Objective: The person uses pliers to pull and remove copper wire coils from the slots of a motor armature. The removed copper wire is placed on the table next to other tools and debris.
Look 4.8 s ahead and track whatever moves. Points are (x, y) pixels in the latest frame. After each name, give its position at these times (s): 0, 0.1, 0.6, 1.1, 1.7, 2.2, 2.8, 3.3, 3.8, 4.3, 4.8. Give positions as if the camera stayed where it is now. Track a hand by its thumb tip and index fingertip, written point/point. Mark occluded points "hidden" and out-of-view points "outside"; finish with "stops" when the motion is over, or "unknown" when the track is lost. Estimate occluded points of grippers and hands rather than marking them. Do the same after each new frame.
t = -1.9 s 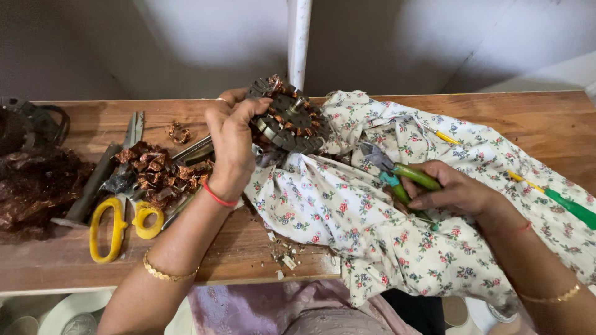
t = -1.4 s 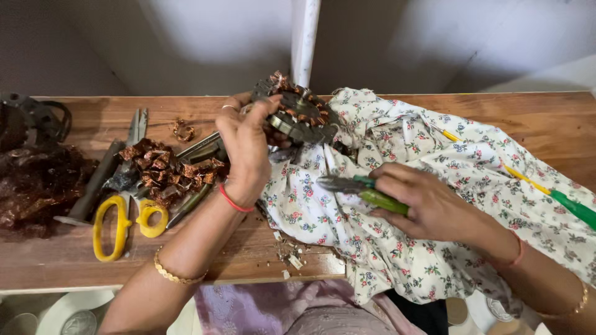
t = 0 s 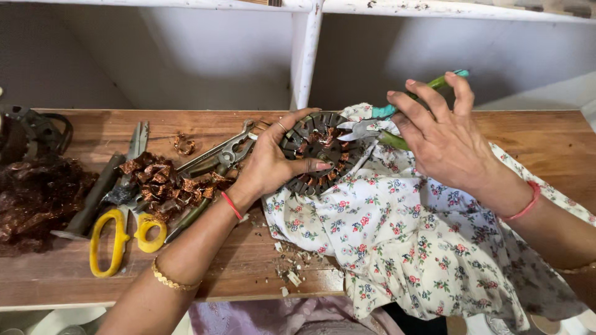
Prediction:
round motor armature: (319, 152) (318, 152) (320, 152) (321, 150) (323, 151) (326, 155) stops
green-handled pliers: (380, 125) (376, 124) (368, 116) (369, 116) (370, 149) (377, 162) (381, 118) (368, 128) (363, 128) (365, 137) (370, 136)
left hand: (326, 170)/(318, 111) (328, 170)/(318, 111) (328, 169)/(317, 112) (329, 167)/(315, 114) (329, 167)/(315, 115) (329, 174)/(319, 121) (326, 172)/(319, 120) (327, 173)/(320, 123) (328, 173)/(321, 124) (333, 178)/(323, 126) (336, 162)/(329, 141)
right hand: (405, 131)/(398, 118) (401, 132)/(395, 118) (396, 121)/(385, 100) (398, 121)/(395, 102) (429, 154)/(408, 154) (422, 195)/(407, 178) (421, 132)/(407, 113) (394, 128)/(393, 115) (387, 126)/(383, 119) (390, 147)/(390, 133) (408, 151)/(394, 116)

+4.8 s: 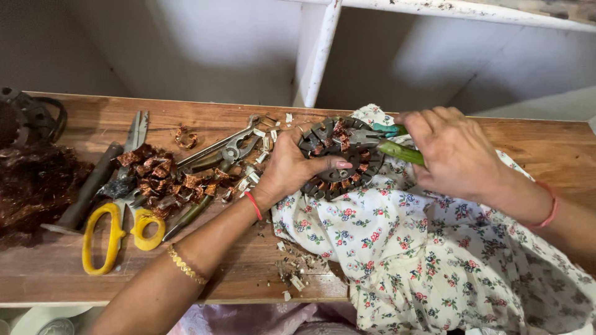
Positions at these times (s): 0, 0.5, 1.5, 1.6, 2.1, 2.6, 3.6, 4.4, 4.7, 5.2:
round motor armature: (341, 156) (339, 159) (336, 160) (336, 163) (329, 180) (329, 158) (333, 152) stops
green-handled pliers: (382, 140) (390, 132) (364, 137) (340, 138) (219, 146) (369, 100) (395, 135) (389, 144) (390, 146) (392, 141)
small copper wire coil: (342, 135) (346, 128) (318, 126) (291, 134) hidden hidden hidden hidden hidden hidden
left hand: (346, 165)/(339, 143) (343, 166)/(341, 143) (334, 163)/(327, 138) (332, 158)/(313, 126) (315, 154)/(312, 131) (331, 160)/(321, 129) (336, 150)/(318, 135) (334, 148)/(316, 135) (335, 149)/(316, 137) (338, 148)/(319, 133)
right hand: (420, 158)/(408, 121) (426, 149)/(390, 117) (401, 157)/(394, 126) (382, 151)/(371, 127) (254, 138)/(243, 113) (403, 120)/(404, 97) (425, 155)/(422, 130) (425, 169)/(432, 150) (425, 173)/(433, 156) (436, 157)/(442, 147)

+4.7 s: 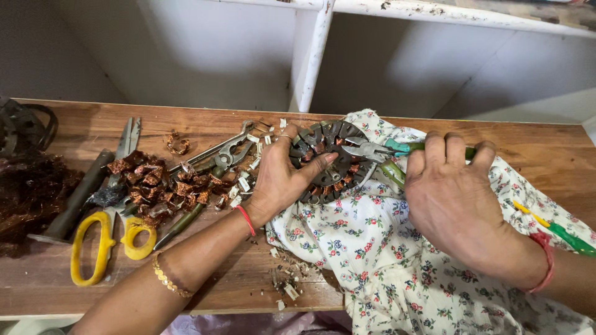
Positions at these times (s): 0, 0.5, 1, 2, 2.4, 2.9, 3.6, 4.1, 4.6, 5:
green-handled pliers: (386, 154) (389, 149) (391, 143) (400, 140) (394, 140) (391, 126) (388, 134) (387, 142) (395, 130) (379, 126)
left hand: (330, 158)/(311, 145) (333, 156)/(315, 141) (334, 159)/(317, 149) (334, 158)/(318, 144) (337, 157)/(312, 146) (336, 160)/(319, 140) (331, 164)/(322, 142) (328, 164)/(321, 147) (333, 160)/(308, 132) (334, 158)/(314, 134)
right hand: (423, 182)/(431, 165) (434, 166)/(440, 156) (451, 149)/(439, 137) (457, 151)/(439, 124) (460, 161)/(447, 138) (443, 131)/(445, 123) (426, 143)/(400, 133) (417, 153)/(408, 135) (443, 149)/(432, 132) (426, 139)/(450, 117)

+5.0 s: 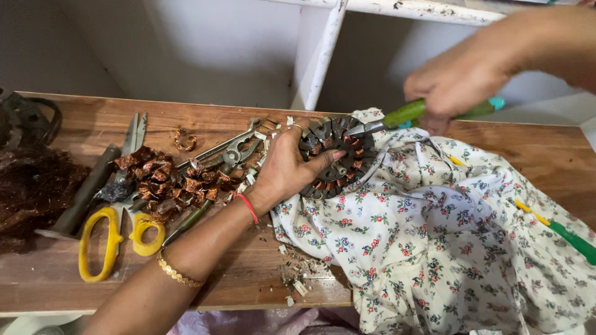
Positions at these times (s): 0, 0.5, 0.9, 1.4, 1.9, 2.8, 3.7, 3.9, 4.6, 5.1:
green-handled pliers: (385, 123) (388, 127) (391, 130) (388, 136) (394, 132) (400, 144) (387, 138) (384, 139) (429, 106) (391, 131)
left hand: (340, 154)/(320, 130) (343, 153)/(328, 128) (339, 159)/(328, 136) (334, 160)/(329, 137) (336, 158)/(328, 134) (338, 161)/(326, 137) (335, 160)/(328, 128) (334, 160)/(331, 138) stops
right hand: (432, 137)/(456, 114) (430, 155)/(425, 125) (427, 152)/(410, 131) (413, 140)/(398, 113) (415, 118)/(406, 101) (462, 170)/(430, 139) (452, 159)/(417, 134) (432, 150)/(417, 133) (447, 126)/(449, 93) (426, 131)/(409, 107)

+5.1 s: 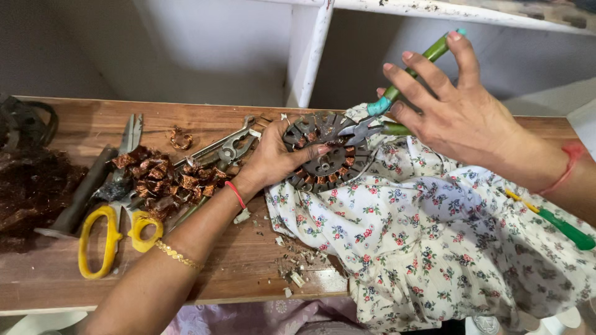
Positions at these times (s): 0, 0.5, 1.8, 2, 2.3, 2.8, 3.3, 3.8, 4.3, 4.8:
round motor armature: (326, 151) (327, 150) (326, 146) (326, 148) (327, 151) (316, 179) (316, 149) stops
green-handled pliers: (380, 121) (377, 121) (374, 133) (383, 118) (359, 117) (223, 145) (346, 89) (385, 127) (381, 132) (376, 142)
small copper wire coil: (335, 140) (335, 140) (327, 117) (335, 101) (312, 93) hidden hidden hidden hidden hidden
left hand: (324, 152)/(323, 133) (327, 150)/(321, 134) (322, 144)/(313, 119) (325, 147)/(313, 130) (327, 150)/(311, 129) (308, 159)/(303, 137) (317, 148)/(307, 122) (315, 147)/(304, 128) (315, 141)/(301, 129) (317, 140)/(299, 130)
right hand: (413, 119)/(396, 97) (409, 114)/(410, 96) (400, 148)/(396, 151) (414, 139)/(417, 139) (394, 140)/(384, 138) (260, 145)/(255, 122) (386, 112)/(376, 82) (412, 146)/(403, 122) (416, 155)/(408, 131) (411, 176)/(408, 143)

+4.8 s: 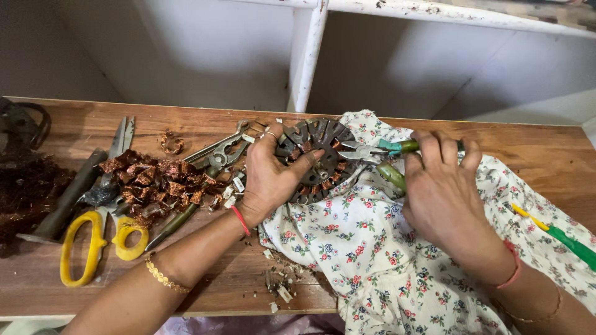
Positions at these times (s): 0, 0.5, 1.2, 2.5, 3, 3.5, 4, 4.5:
green-handled pliers: (381, 155) (382, 151) (388, 139) (386, 144) (387, 154) (385, 155) (378, 138) (378, 135)
left hand: (318, 152)/(300, 141) (320, 153)/(306, 140) (322, 157)/(310, 140) (324, 157)/(315, 132) (323, 159)/(319, 137) (319, 161)/(318, 136) (319, 157)/(314, 133) (319, 157)/(313, 144)
right hand: (417, 193)/(415, 157) (420, 190)/(422, 164) (434, 148)/(419, 142) (433, 174)/(426, 177) (419, 177)/(414, 171) (422, 175)/(401, 153) (413, 128)/(409, 112) (430, 138)/(406, 117)

